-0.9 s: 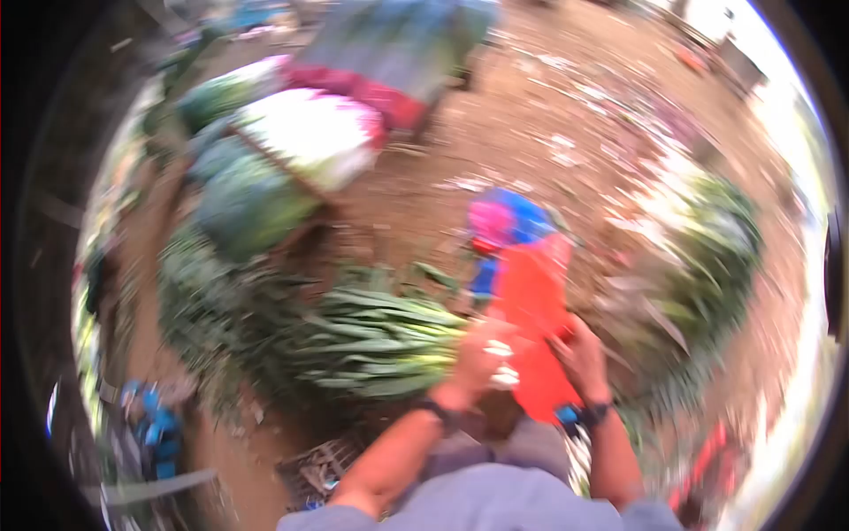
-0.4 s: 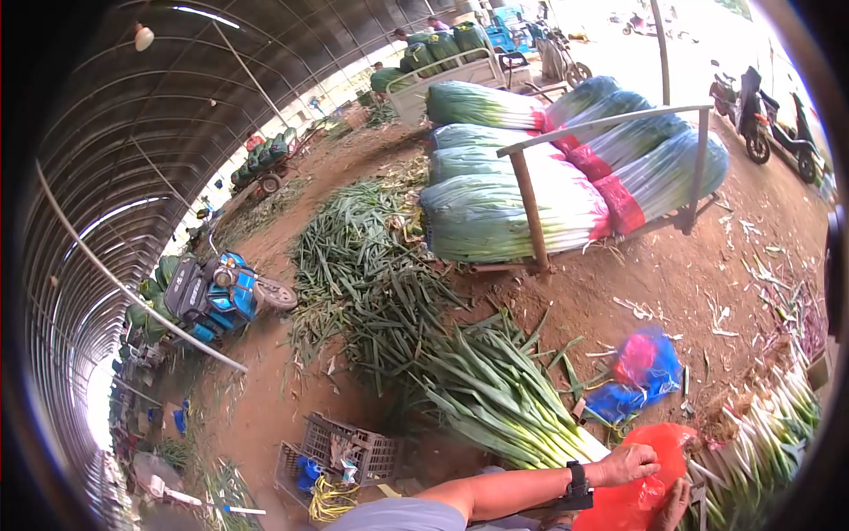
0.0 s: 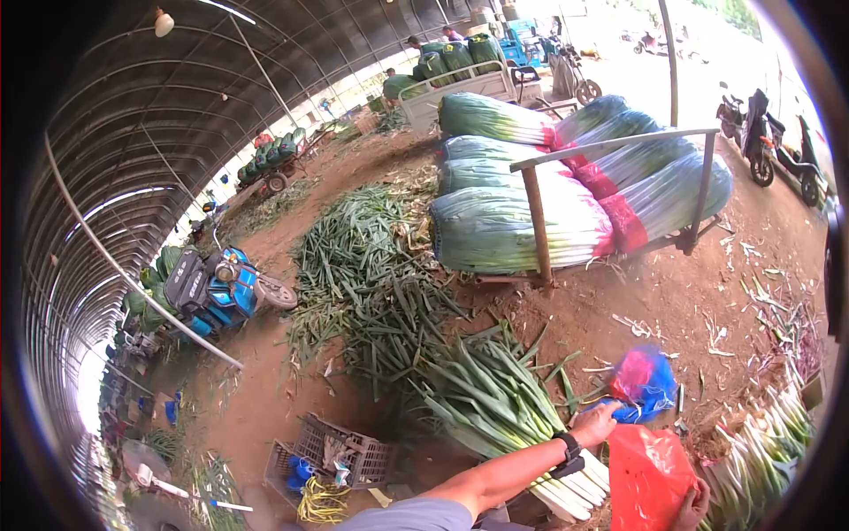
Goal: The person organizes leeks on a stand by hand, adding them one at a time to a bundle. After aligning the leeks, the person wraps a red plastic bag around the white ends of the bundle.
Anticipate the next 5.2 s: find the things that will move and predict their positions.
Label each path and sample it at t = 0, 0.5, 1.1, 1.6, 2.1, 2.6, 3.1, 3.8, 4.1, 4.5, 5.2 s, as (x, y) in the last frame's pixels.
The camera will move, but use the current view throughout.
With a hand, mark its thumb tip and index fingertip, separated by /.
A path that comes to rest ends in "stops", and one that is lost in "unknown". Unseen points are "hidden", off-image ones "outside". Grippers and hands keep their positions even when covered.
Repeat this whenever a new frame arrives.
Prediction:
red plastic bag: (647, 478) (609, 499) (600, 495) (637, 483) (652, 454) (642, 461) (625, 515) (620, 509) (592, 503) (593, 503) (609, 501)
left hand: (613, 421)/(616, 405) (631, 472)/(630, 470) (589, 465)/(589, 459) (559, 454)/(561, 449) (591, 393)/(604, 387) (590, 404)/(596, 408) (633, 453)/(631, 459) (638, 479)/(635, 483) (613, 469)/(605, 471) (615, 467)/(610, 469) (616, 473)/(617, 470)
right hand: (693, 486)/(699, 479) (633, 488)/(635, 480) (658, 509)/(660, 499) (696, 504)/(704, 493) (712, 497)/(714, 483) (671, 522)/(673, 510) outside outside (574, 528)/(575, 529) (555, 522)/(550, 523) (577, 524)/(575, 526)

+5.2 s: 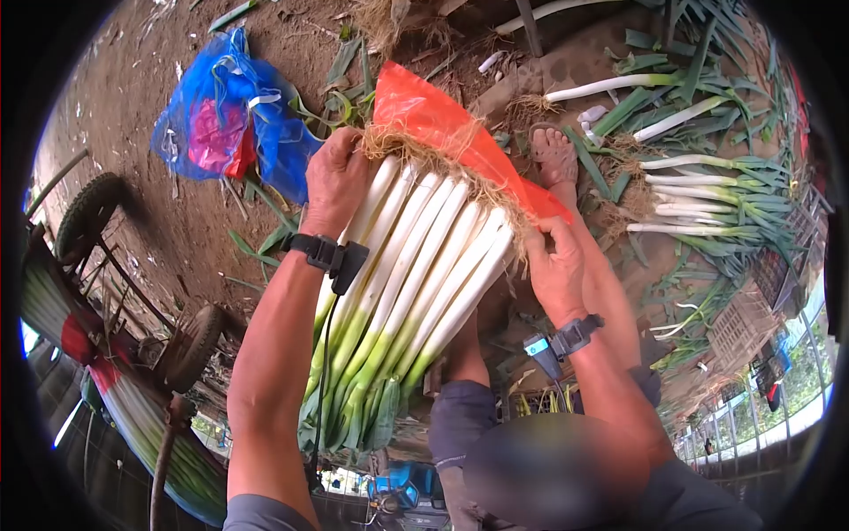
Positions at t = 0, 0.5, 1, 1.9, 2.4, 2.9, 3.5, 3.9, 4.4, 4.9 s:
red plastic bag: (458, 137) (457, 189) (443, 203) (444, 202) (439, 200) (448, 179) (444, 174) (442, 184) (463, 172) (463, 172)
left hand: (367, 146)/(362, 140) (329, 214)/(322, 213) (365, 159)/(363, 173) (372, 138)/(394, 141) (372, 169)/(374, 171) (326, 161)/(327, 178) (428, 199)/(430, 218) (416, 214)/(419, 236) unknown
right hand: (526, 232)/(532, 233) (500, 278)/(512, 282) (539, 151)/(537, 137) (538, 153)/(537, 136) (539, 147)/(538, 132) (513, 240)/(516, 231) (521, 245)/(512, 236) (516, 246)/(513, 237) (577, 232)/(563, 214) (732, 220)/(717, 206)

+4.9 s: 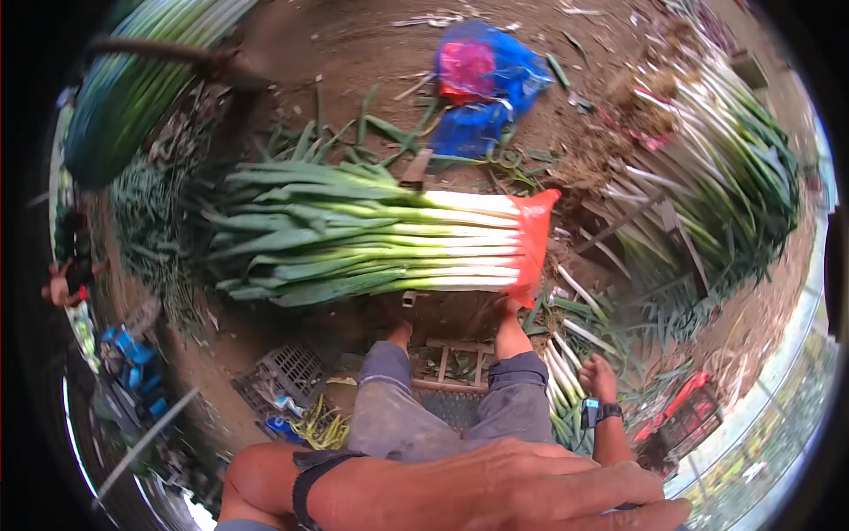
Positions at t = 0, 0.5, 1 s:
left hand: outside/(668, 518) (291, 378)/(296, 368) (346, 434)/(357, 429)
right hand: (598, 358)/(592, 355) (566, 379)/(562, 372) (532, 270)/(529, 263)

